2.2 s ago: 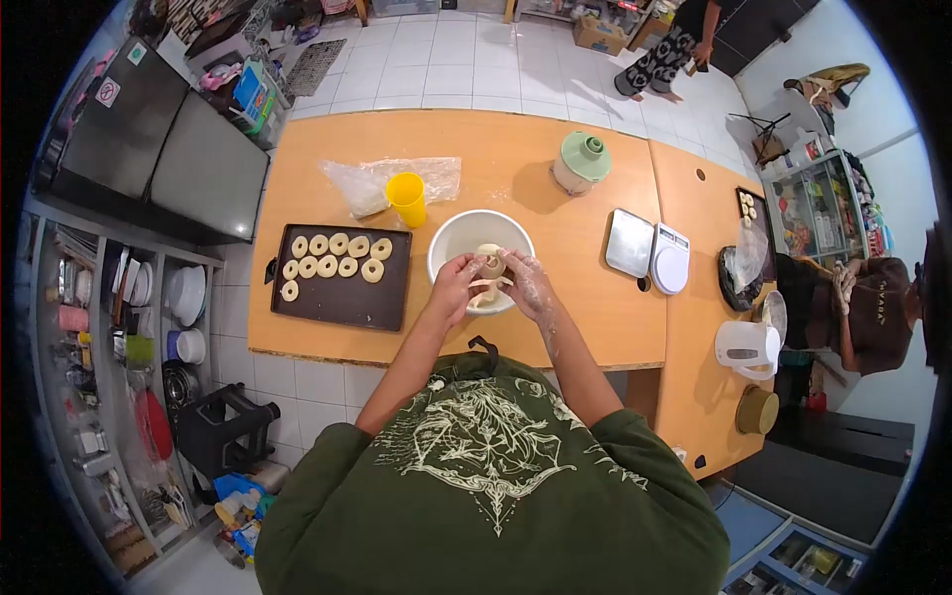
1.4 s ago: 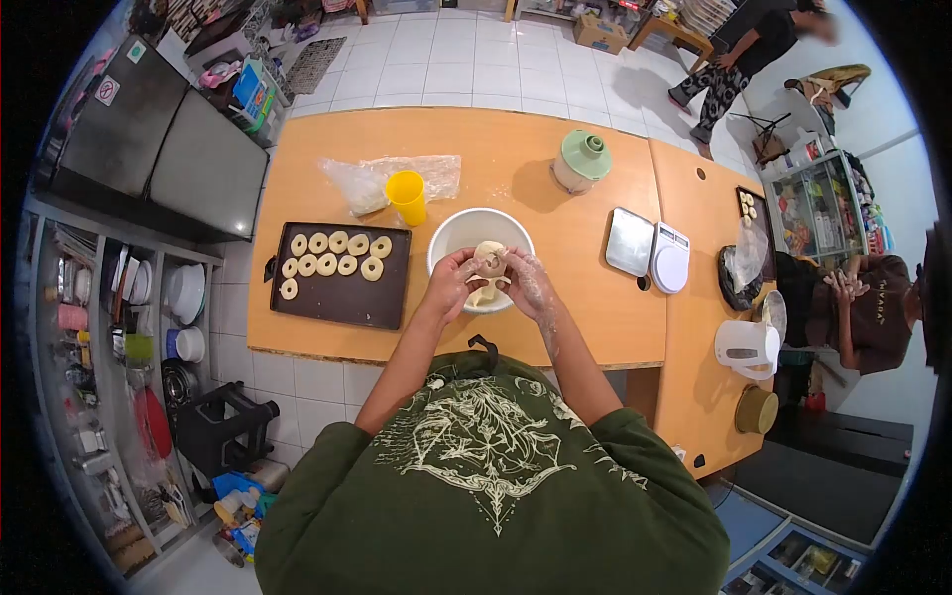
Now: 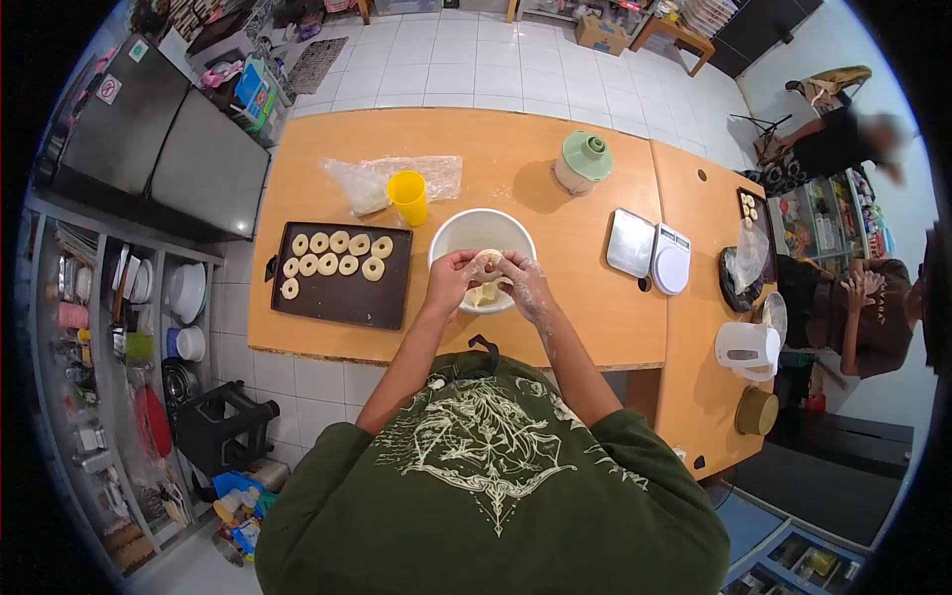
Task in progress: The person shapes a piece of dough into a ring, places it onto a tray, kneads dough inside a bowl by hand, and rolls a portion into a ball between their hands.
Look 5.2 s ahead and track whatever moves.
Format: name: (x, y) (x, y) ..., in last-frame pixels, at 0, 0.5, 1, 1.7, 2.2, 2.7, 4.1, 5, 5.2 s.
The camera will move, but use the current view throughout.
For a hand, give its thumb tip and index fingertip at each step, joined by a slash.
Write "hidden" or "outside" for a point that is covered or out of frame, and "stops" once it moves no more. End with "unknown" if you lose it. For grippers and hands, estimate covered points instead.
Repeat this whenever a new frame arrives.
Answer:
pale dough ring: (489, 263) (492, 261) (485, 261) (486, 258) (481, 256) (436, 252) (297, 287) (309, 289) (309, 290)
left hand: (482, 254)/(484, 251) (481, 259)/(483, 255) (475, 254)/(472, 248) (478, 249)/(481, 246) (470, 251)/(472, 248) (421, 243)/(426, 243) (292, 293)/(292, 284) (304, 291)/(303, 288) (304, 293)/(306, 288)
right hand: (498, 254)/(494, 254) (502, 252)/(500, 249) (500, 255)/(494, 251) (505, 252)/(499, 246) (492, 248)/(490, 244) (449, 236)/(445, 234) (299, 275)/(299, 274) (306, 280)/(308, 279) (307, 282)/(309, 279)

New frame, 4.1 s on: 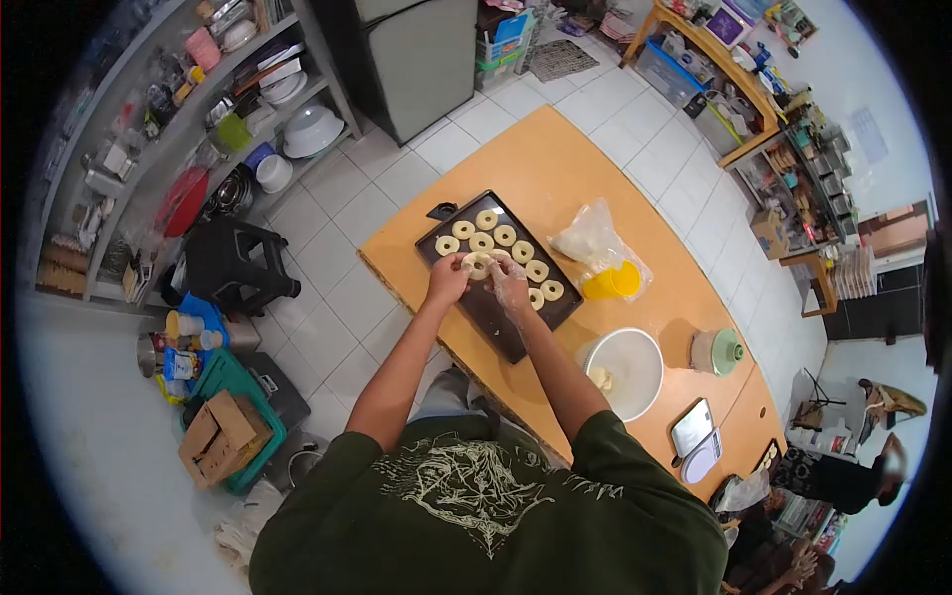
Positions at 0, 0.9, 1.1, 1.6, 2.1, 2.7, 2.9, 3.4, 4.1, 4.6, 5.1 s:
left hand: (468, 264)/(471, 255) (458, 260)/(456, 254) (455, 259)/(456, 255) (452, 254)/(452, 259) (419, 234)/(440, 228) (434, 236)/(480, 221) (455, 241)/(505, 228) (549, 276)/(591, 282) (631, 338)/(639, 340) (629, 372)/(634, 363) (624, 370)/(625, 363)
right hand: (489, 257)/(485, 254) (471, 255)/(471, 253) (471, 257)/(471, 254) (476, 255)/(476, 250) (516, 238)/(487, 238) (578, 262)/(544, 253) (595, 274)/(562, 264) (637, 324)/(610, 311) (673, 384)/(657, 366) (602, 378)/(612, 363) (581, 374)/(596, 354)

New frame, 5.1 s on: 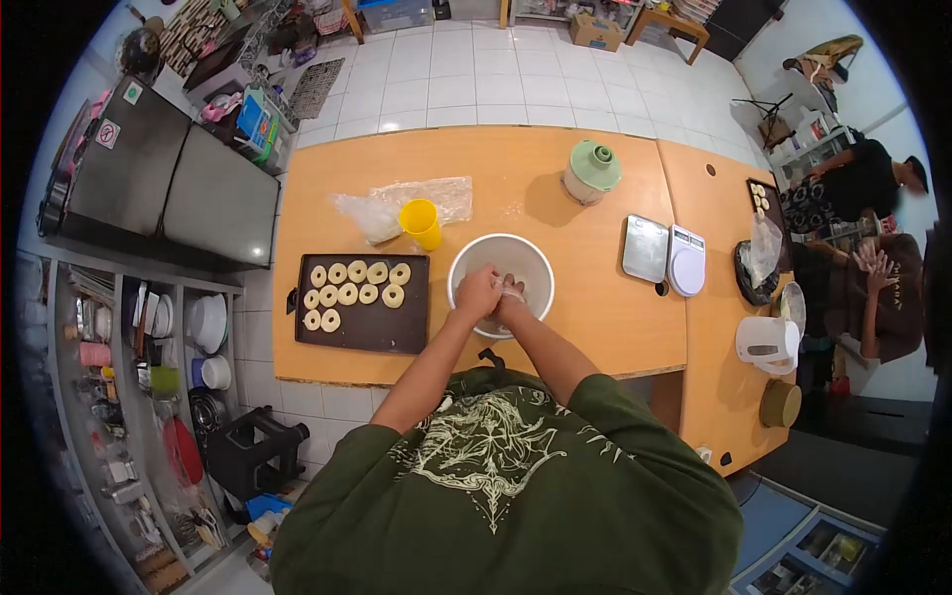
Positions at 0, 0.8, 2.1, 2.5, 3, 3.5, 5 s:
left hand: (498, 278)/(495, 271) (459, 267)/(450, 262) (462, 265)/(455, 264) (463, 264)/(456, 264) (462, 255)/(456, 269) stops
right hand: (486, 308)/(484, 282) (492, 296)/(498, 288) (476, 284)/(480, 279) (480, 273)/(484, 262) (497, 287)/(513, 268) (476, 296)/(478, 283) (480, 290)/(480, 281)

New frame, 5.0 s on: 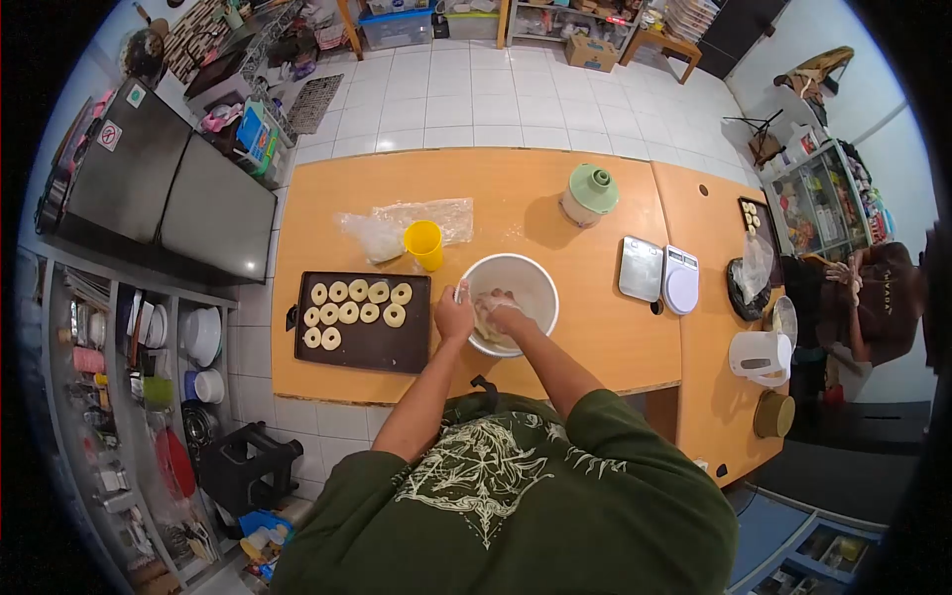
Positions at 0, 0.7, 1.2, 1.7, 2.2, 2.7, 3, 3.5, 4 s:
right hand: (481, 310)/(481, 302) (503, 331)/(507, 328) (481, 308)/(494, 301) (510, 305)/(512, 296) (499, 319)/(502, 301) (487, 314)/(488, 296) (492, 296)/(496, 267) (499, 310)/(499, 308) (483, 292)/(484, 293)

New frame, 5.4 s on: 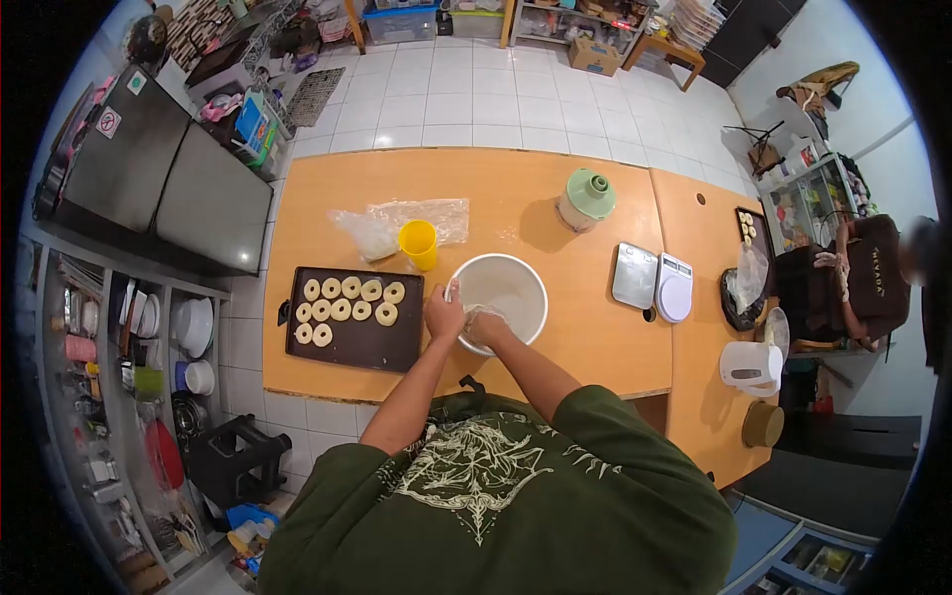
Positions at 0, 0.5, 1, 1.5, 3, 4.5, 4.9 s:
right hand: (466, 323)/(472, 322) (472, 306)/(477, 314) (474, 312)/(473, 304) (483, 330)/(486, 324) (505, 335)/(504, 325) (484, 289)/(478, 289) (494, 278)/(482, 276)

